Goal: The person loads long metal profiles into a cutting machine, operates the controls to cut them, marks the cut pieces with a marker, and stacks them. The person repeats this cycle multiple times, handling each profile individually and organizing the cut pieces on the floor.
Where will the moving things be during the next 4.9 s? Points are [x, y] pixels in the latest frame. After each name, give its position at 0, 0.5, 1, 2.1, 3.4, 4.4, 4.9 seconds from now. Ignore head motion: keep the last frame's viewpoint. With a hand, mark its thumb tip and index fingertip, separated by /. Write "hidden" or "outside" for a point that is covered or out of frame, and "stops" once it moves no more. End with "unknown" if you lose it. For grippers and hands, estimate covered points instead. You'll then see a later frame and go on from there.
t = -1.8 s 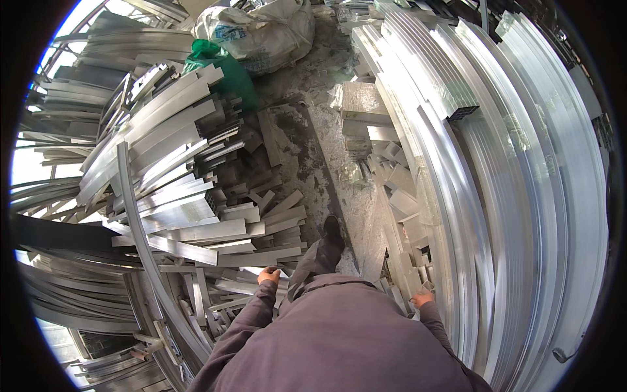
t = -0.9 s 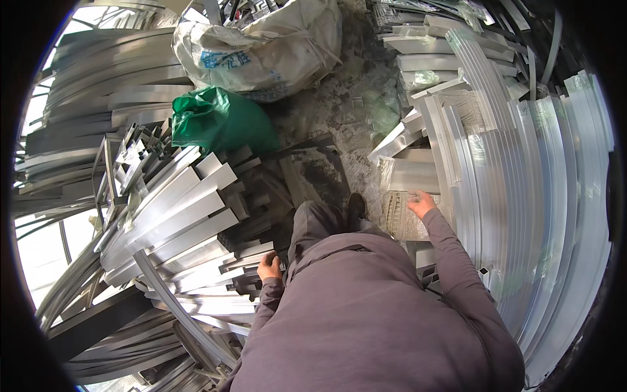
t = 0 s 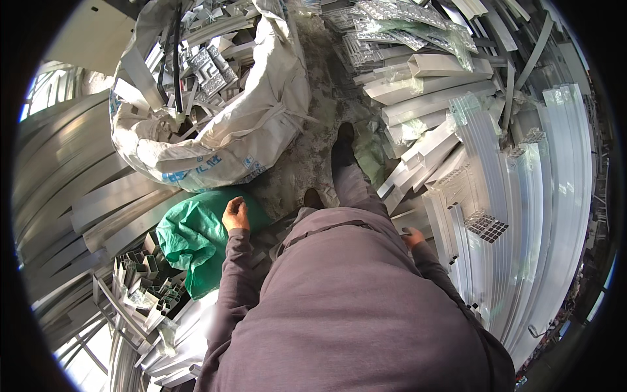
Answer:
left hand: [243, 203]/[242, 198] [264, 153]/[263, 150] [273, 69]/[272, 69] outside outside unknown
right hand: [401, 236]/[401, 228] [404, 156]/[406, 152] [421, 86]/[422, 83] outside outside outside outside

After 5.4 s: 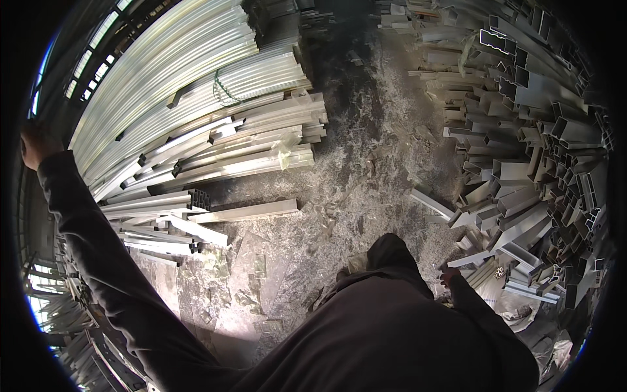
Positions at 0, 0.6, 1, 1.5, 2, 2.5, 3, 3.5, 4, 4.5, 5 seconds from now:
long silver rectangular aluminium profile: hidden hidden hidden hidden [245, 19] [245, 19] [245, 19] [245, 19] [245, 19] [258, 3] outside
right hand: [441, 276]/[440, 272] [410, 119]/[410, 118] [418, 110]/[419, 112] [394, 62]/[396, 66] [380, 13]/[381, 15] [369, 4]/[370, 6] outside outside [293, 5]/[294, 5] outside/[290, 1] outside

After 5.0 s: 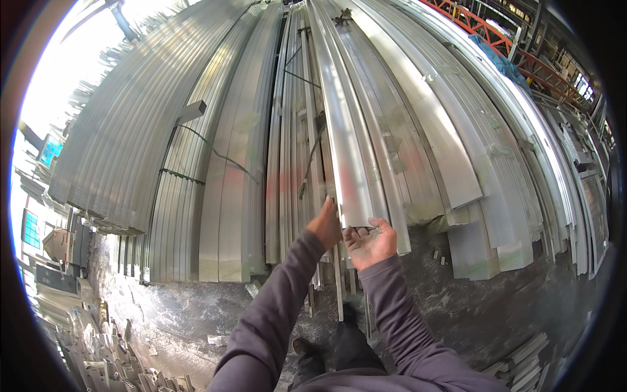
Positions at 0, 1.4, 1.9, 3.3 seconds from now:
long silver rectangular aluminium profile: [341, 122] [226, 357] outside hidden
left hand: [328, 200]/[343, 208] outside unknown
right hand: [372, 218]/[360, 212] [237, 381]/[234, 374] [227, 368]/[219, 362] unknown

